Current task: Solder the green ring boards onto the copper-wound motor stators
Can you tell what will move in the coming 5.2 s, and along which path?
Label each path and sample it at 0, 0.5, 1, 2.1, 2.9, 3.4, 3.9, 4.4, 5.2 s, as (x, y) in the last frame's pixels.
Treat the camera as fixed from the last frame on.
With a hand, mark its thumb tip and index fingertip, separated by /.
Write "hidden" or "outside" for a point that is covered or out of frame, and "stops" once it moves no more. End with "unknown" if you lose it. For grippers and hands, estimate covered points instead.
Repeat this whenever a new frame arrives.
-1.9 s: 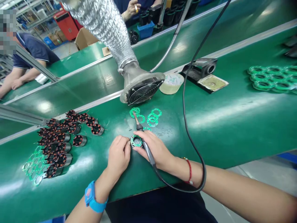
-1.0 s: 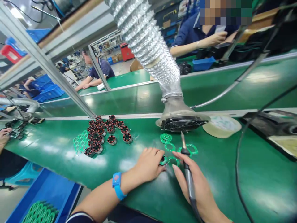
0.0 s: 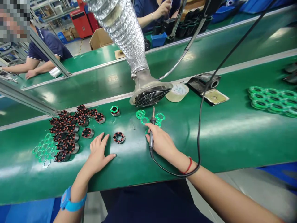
soldering iron: (152, 132) (150, 136) (177, 146) (187, 153) (176, 155) (171, 143) (154, 147) (151, 139) (156, 144)
copper-wound motor stator: (119, 138) (128, 138) (138, 140) (139, 140) (140, 141) (140, 144) (140, 146) (140, 140) (144, 140)
green ring board: (148, 131) (146, 134) (147, 135) (147, 135) (147, 135) (150, 135) (149, 146) (145, 138) (146, 139)
left hand: (114, 151)/(109, 133) (128, 144)/(128, 132) (137, 145)/(142, 134) (142, 145)/(140, 135) (142, 145)/(141, 135) (141, 149)/(135, 133) (141, 152)/(141, 140) (137, 144)/(141, 136) (147, 142)/(146, 135)
right hand: (150, 135)/(144, 126) (149, 136)/(141, 128) (162, 142)/(158, 135) (171, 147)/(168, 145) (164, 147)/(158, 139) (155, 136)/(158, 129) (143, 150)/(144, 137) (144, 140)/(140, 130) (152, 141)/(145, 130)

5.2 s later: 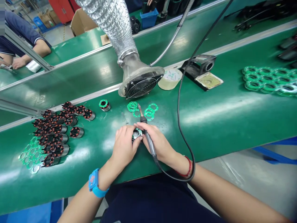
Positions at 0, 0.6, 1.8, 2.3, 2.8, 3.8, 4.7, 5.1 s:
soldering iron: (148, 138) (152, 135) (140, 142) (161, 138) (165, 141) (145, 132) (146, 140) (159, 142)
copper-wound motor stator: (136, 134) (136, 132) (132, 135) (132, 133) (132, 133) (132, 130) (128, 134) (129, 134)
green ring board: (138, 133) (138, 131) (132, 134) (132, 131) (132, 131) (133, 128) (128, 132) (129, 132)
left hand: (140, 136)/(138, 128) (138, 135)/(139, 125) (127, 132)/(127, 134) (124, 133)/(124, 136) (123, 133)/(123, 137) (127, 138)/(127, 140) (120, 135)/(121, 137) (119, 135)/(120, 137)
right hand: (144, 135)/(136, 123) (144, 134)/(140, 125) (133, 141)/(127, 129) (146, 135)/(141, 129) (151, 140)/(144, 137) (134, 133)/(131, 119) (136, 136)/(129, 127) (146, 142)/(140, 137)

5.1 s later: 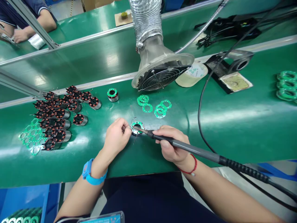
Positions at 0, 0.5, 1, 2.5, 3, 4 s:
soldering iron: (176, 143) (166, 139) (154, 131) (176, 139) (176, 140) (152, 135)
left hand: (126, 129)/(127, 131) (127, 129)/(127, 131) (130, 132)/(131, 133) (128, 123)/(127, 127) (128, 123)/(128, 127) (138, 132)/(138, 120)
right hand: (160, 140)/(153, 134) (150, 132)/(147, 120) (143, 131)/(140, 115) (157, 136)/(153, 129) (156, 136)/(152, 128) (142, 129)/(140, 120)

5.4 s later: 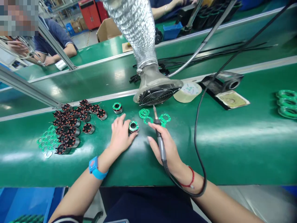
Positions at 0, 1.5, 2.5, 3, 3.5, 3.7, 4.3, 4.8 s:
soldering iron: (160, 139) (181, 144) (170, 130) (162, 140) (186, 151) (184, 151) (185, 154) (177, 155)
copper-wound motor stator: (133, 128) (95, 96) stops
copper-wound motor stator: (102, 114) (107, 123) (131, 133) (132, 141) (138, 133) (139, 133) stops
green ring board: (134, 126) (94, 94) stops
green ring board: (162, 123) (162, 123) (160, 124) (150, 134) stops
left hand: (135, 132)/(131, 122) (110, 123)/(110, 126) (132, 138)/(130, 129) (134, 145)/(139, 130) (138, 139)/(142, 127) (138, 138)/(143, 127) (136, 137)/(144, 128) (137, 137)/(145, 129)
right hand: (149, 138)/(150, 125) (167, 134)/(168, 125) (163, 131)/(162, 120) (156, 136)/(150, 127) (168, 144)/(166, 140) (167, 145)/(164, 141) (167, 146)/(165, 143) (164, 145)/(161, 135)

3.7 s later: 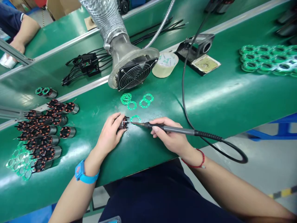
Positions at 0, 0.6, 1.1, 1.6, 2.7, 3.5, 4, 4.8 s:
soldering iron: (169, 129) (171, 131) (164, 134) (159, 126) (134, 128) (146, 132) (147, 135) (137, 128)
copper-wound motor stator: (123, 123) (124, 123) (125, 124) (128, 130) (126, 128) (133, 129) (132, 129) (128, 126)
green ring board: (135, 120) (135, 120) (135, 120) (139, 119) (129, 126) (134, 128) (134, 128) (128, 124)
left hand: (124, 128)/(126, 115) (122, 127)/(127, 116) (123, 127)/(129, 117) (132, 137)/(127, 122) (127, 133)/(128, 122) (132, 133)/(135, 122) (132, 132)/(136, 121) (121, 128)/(121, 130)
right hand: (153, 127)/(150, 124) (154, 128)/(151, 125) (150, 129)/(145, 119) (142, 122)/(144, 110) (130, 130)/(120, 118) (139, 130)/(135, 117) (138, 132)/(134, 122) (126, 131)/(126, 119)

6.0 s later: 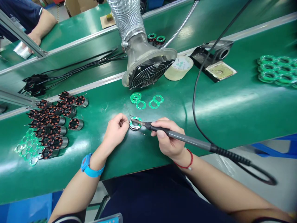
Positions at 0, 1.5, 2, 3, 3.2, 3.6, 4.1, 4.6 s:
soldering iron: (174, 134) (151, 136) (172, 136) (147, 131) (147, 134) (147, 140) (177, 138) (178, 140)
green ring board: (135, 122) (134, 124) (134, 124) (136, 125) (136, 126) (134, 128) (136, 126) (136, 126)
right hand: (156, 130)/(151, 125) (140, 130)/(134, 121) (153, 133)/(148, 130) (136, 132)/(134, 117) (135, 135)/(130, 122) (140, 134)/(131, 127) (156, 134)/(151, 127) (156, 135)/(151, 130)

